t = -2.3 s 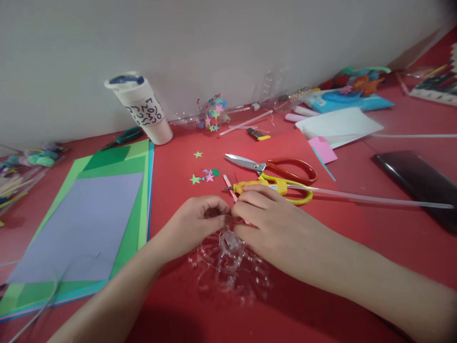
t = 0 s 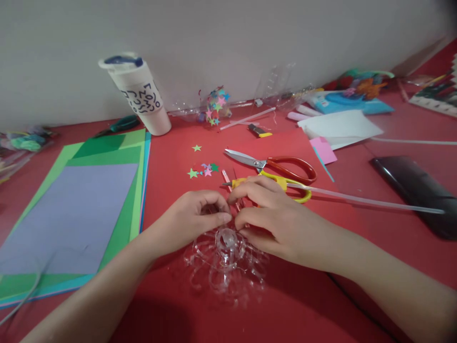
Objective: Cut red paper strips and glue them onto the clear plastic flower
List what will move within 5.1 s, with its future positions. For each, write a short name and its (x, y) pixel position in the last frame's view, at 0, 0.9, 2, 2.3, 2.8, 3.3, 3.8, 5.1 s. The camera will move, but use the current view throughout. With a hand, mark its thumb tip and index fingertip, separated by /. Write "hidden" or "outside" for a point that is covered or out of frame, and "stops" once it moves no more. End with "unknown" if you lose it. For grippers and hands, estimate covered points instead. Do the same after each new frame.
left hand: (229, 216)/(229, 223) (230, 214)/(226, 220) (235, 213)/(229, 215) (234, 214)/(230, 219) (234, 212)/(231, 214) (233, 213)/(230, 215) (234, 211)/(233, 213) (225, 220)/(226, 226)
right hand: (241, 227)/(242, 236) (233, 220)/(237, 226) (235, 218)/(236, 229) (237, 224)/(239, 234) (236, 217)/(239, 228) (232, 217)/(234, 226) (229, 220)/(232, 229) (233, 214)/(236, 224)

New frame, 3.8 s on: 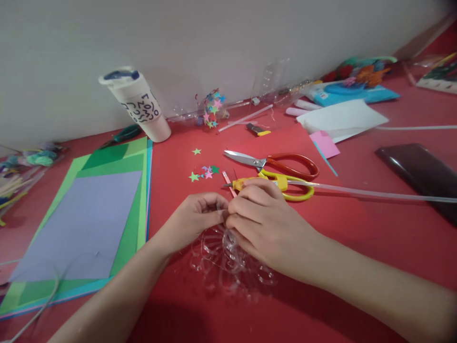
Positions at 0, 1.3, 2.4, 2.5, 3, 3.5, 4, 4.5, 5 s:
clear plastic flower with wire loop: (231, 253) (232, 255) (225, 257) (225, 257) (226, 256) (225, 257) stops
left hand: (234, 212)/(234, 215) (226, 221)/(228, 227) (226, 220)/(229, 229) (226, 220)/(229, 228) (227, 219)/(230, 229) (226, 221)/(231, 231) (228, 220)/(234, 229) stops

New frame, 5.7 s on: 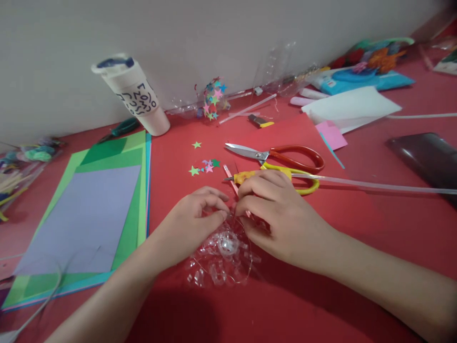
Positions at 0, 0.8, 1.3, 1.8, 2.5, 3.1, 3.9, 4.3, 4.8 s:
left hand: (229, 210)/(234, 219) (222, 216)/(229, 222) (211, 216)/(220, 219) (214, 210)/(214, 219) (210, 220)/(214, 228) (219, 222)/(226, 232) (218, 226)/(228, 234) (219, 226)/(226, 236) (218, 228)/(224, 236)
right hand: (243, 213)/(240, 220) (256, 218)/(243, 225) (249, 219)/(247, 231) (243, 222)/(243, 232) (237, 220)/(231, 226) (237, 218)/(237, 227) (236, 229)/(240, 233) (234, 229)/(237, 234) (242, 227)/(244, 235)

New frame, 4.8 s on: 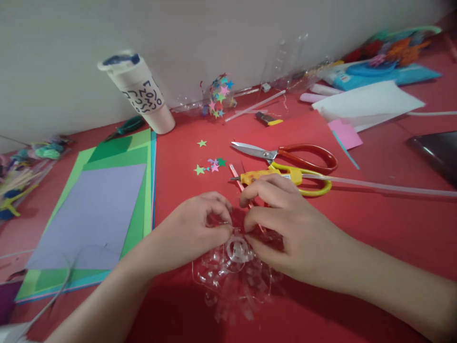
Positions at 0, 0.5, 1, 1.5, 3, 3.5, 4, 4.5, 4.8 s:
clear plastic flower with wire loop: (236, 261) (239, 268) (242, 272) (238, 271) (246, 266) (244, 272) (244, 263) stops
left hand: (225, 229)/(231, 238) (230, 235)/(236, 240) (227, 237)/(237, 243) (232, 232)/(234, 241) (233, 222)/(237, 238) (227, 228)/(232, 241) (240, 220)/(238, 234) (236, 219)/(239, 233) (239, 219)/(242, 231)
right hand: (250, 229)/(252, 237) (245, 240)/(245, 246) (251, 221)/(252, 241) (244, 230)/(242, 241) (249, 225)/(248, 234) (250, 225)/(249, 232) (252, 225)/(258, 234) (252, 227)/(254, 233) (255, 223)/(256, 231)

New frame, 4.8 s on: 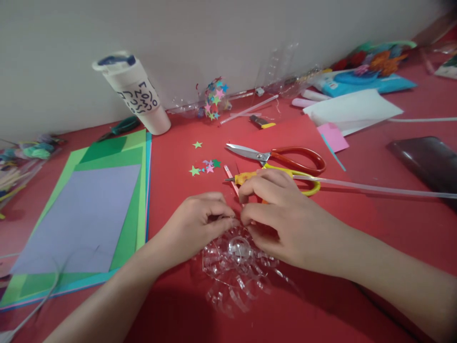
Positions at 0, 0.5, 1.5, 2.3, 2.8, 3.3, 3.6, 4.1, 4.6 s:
right hand: (248, 222)/(249, 231) (244, 221)/(245, 231) (247, 224)/(247, 233) (244, 215)/(249, 225) (246, 211)/(252, 225) (243, 216)/(244, 226) (244, 218)/(245, 229) (248, 227)/(242, 228) (252, 220)/(246, 220)

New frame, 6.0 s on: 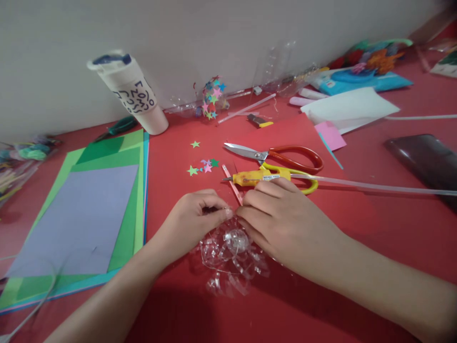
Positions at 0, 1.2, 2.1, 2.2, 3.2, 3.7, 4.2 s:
clear plastic flower with wire loop: (234, 249) (236, 247) (241, 250) (240, 252) (242, 250) (234, 255) (221, 252)
left hand: (231, 211)/(230, 222) (233, 211)/(231, 224) (232, 214)/(233, 222) (233, 216)/(234, 222) (211, 238)/(215, 238) (201, 260)/(202, 222) (214, 267)/(210, 204)
right hand: (242, 214)/(248, 224) (241, 214)/(241, 219) (246, 202)/(244, 211) (247, 204)/(243, 213) (280, 226)/(259, 219) (253, 226)/(252, 231) (253, 248)/(248, 249)

